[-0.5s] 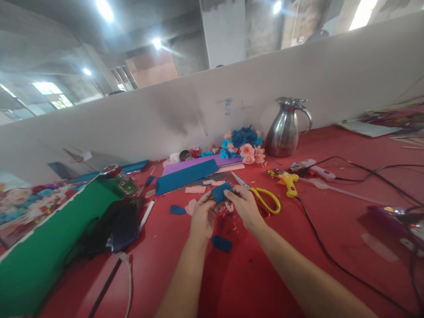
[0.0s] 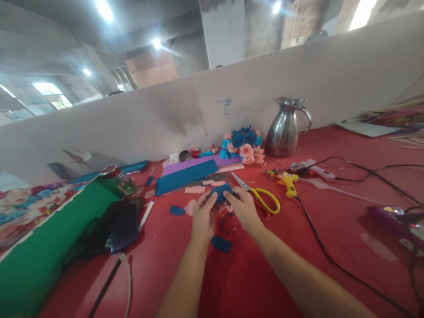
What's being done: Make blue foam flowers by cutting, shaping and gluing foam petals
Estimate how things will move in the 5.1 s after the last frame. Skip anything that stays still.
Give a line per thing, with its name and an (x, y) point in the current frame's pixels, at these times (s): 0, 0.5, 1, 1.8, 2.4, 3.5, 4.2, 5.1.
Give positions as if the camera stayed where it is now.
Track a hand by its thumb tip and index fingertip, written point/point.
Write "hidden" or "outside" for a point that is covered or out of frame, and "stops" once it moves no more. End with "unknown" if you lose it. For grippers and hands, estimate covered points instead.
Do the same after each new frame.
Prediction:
scissors with yellow and red handles: (258, 196) (258, 196) (258, 196) (258, 196) (258, 196) (258, 196) (253, 191) (206, 226)
folded blue foam piece: (221, 193) (221, 198) (219, 198) (213, 197) (214, 196) (206, 190) (196, 190) (179, 192)
left hand: (217, 194)/(215, 192) (218, 196)/(219, 192) (215, 197)/(218, 194) (218, 198)/(212, 191) (217, 199)/(210, 192) (206, 193)/(204, 196) (197, 198)/(196, 194) (179, 195)/(178, 193)
right hand: (223, 192)/(229, 200) (225, 190)/(222, 192) (222, 196)/(219, 200) (225, 194)/(218, 192) (226, 193)/(220, 191) (231, 197)/(226, 191) (255, 202)/(255, 191) (216, 212)/(212, 228)

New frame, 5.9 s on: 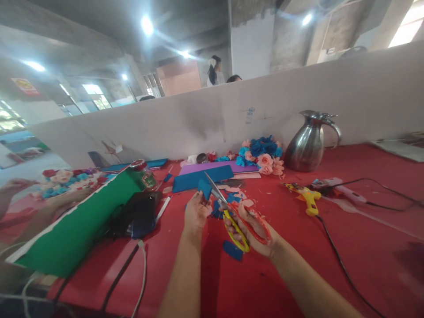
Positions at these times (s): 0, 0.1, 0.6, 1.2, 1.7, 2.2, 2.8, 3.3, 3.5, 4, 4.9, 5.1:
scissors with yellow and red handles: (236, 218) (235, 217) (234, 219) (236, 220) (236, 225) (239, 223) (260, 200) (277, 208) stops
folded blue foam piece: (205, 187) (204, 187) (204, 188) (204, 188) (205, 191) (210, 192) (211, 193) (230, 199) stops
left hand: (202, 191)/(201, 191) (202, 192)/(200, 191) (204, 193)/(199, 195) (205, 191)/(200, 193) (204, 192)/(200, 194) (210, 193)/(207, 195) (211, 197)/(208, 195) (229, 200)/(228, 197) (231, 200)/(231, 196) (230, 204)/(227, 197) (231, 200)/(229, 198) (230, 201)/(229, 198)
right hand: (237, 206)/(227, 215) (237, 206)/(226, 215) (240, 201)/(224, 213) (240, 199)/(231, 216) (227, 211)/(224, 220) (232, 202)/(226, 217) (262, 206)/(262, 201) (234, 205)/(231, 201) (236, 207)/(235, 210) (240, 197)/(242, 197) (235, 202)/(235, 200) (236, 201)/(236, 203)

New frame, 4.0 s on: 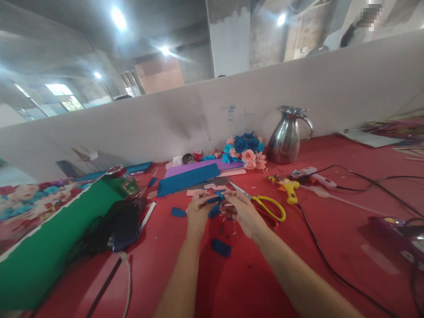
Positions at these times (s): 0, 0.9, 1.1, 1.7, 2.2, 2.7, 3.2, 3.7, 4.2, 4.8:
left hand: (216, 203)/(212, 197) (216, 200)/(215, 198) (215, 200)/(214, 198) (216, 203)/(215, 197) (220, 205)/(218, 196) (222, 205)/(220, 197) (221, 205)/(220, 197) (221, 205)/(219, 198) stops
right hand: (225, 195)/(227, 195) (220, 201)/(220, 199) (220, 201)/(221, 202) (221, 203)/(220, 201) (219, 205)/(220, 205) (222, 205)/(221, 206) (220, 205)/(221, 205) (221, 206)/(221, 206) (219, 202)/(222, 196) (222, 198)/(224, 203)

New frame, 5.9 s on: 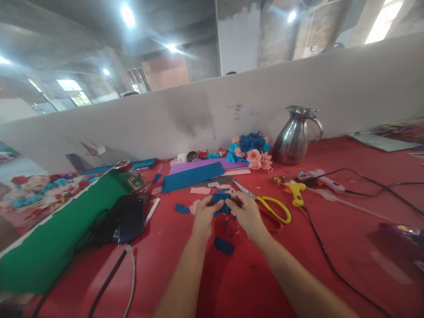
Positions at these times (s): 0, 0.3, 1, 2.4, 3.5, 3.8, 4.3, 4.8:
scissors with yellow and red handles: (264, 202) (264, 202) (264, 202) (264, 202) (264, 202) (260, 204) (244, 206) (214, 232)
folded blue foam piece: (221, 201) (221, 199) (221, 200) (223, 200) (215, 198) (210, 196) (202, 192) (191, 195)
left hand: (225, 202)/(223, 198) (224, 201)/(222, 197) (224, 201)/(223, 197) (228, 202)/(226, 196) (219, 197)/(217, 195) (211, 195)/(207, 194) (201, 193)/(200, 195) (189, 193)/(191, 193)
right hand: (226, 200)/(229, 204) (226, 203)/(225, 200) (232, 200)/(233, 195) (230, 201)/(232, 201) (243, 195)/(243, 195) (269, 216)/(266, 202) (247, 215)/(245, 195) (242, 226)/(227, 230)

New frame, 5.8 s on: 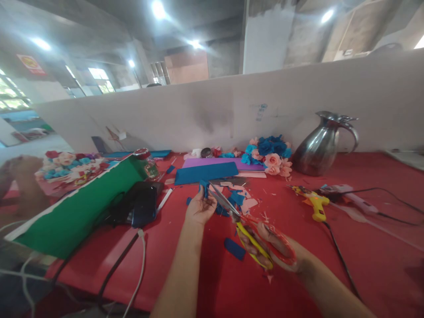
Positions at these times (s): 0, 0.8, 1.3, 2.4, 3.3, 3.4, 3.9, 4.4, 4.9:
scissors with yellow and red handles: (250, 231) (252, 230) (254, 229) (254, 229) (265, 221) (264, 224) (256, 231) stops
right hand: (260, 223)/(244, 236) (259, 221)/(240, 229) (261, 219)/(242, 226) (262, 219)/(241, 225) (269, 206)/(247, 215) (266, 207)/(247, 219) (257, 217)/(242, 230) (258, 217)/(241, 229) (257, 217)/(244, 236)

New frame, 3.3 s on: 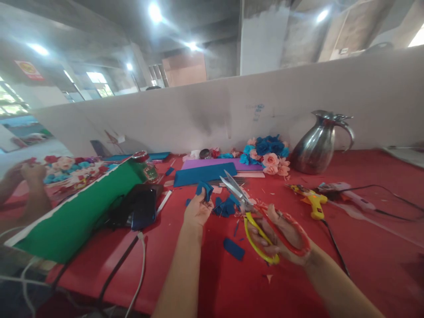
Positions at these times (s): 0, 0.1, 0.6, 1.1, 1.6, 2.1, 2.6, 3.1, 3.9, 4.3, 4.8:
scissors with yellow and red handles: (260, 221) (260, 224) (252, 231) (252, 231) (253, 231) (252, 232) (253, 227) (273, 207) (292, 210) stops
folded blue foam piece: (205, 191) (205, 191) (204, 191) (204, 191) (204, 191) (204, 191) (204, 191) (228, 196) (246, 199) (243, 200) (237, 197)
left hand: (205, 189)/(203, 190) (204, 190)/(203, 190) (203, 190)/(203, 190) (205, 191)/(203, 191) (204, 191)/(203, 191) (204, 191)/(203, 191) (205, 189)/(203, 191) (231, 195)/(230, 197) (252, 210)/(254, 211) (246, 199)/(246, 200) (243, 198)/(241, 196)
right hand: (266, 206)/(245, 215) (264, 207)/(245, 219) (255, 217)/(241, 231) (256, 217)/(239, 229) (255, 217)/(243, 236) (253, 220)/(243, 236) (255, 216)/(250, 236) (267, 213)/(266, 207) (253, 205)/(250, 207) (260, 201)/(263, 208) (261, 201)/(262, 203)

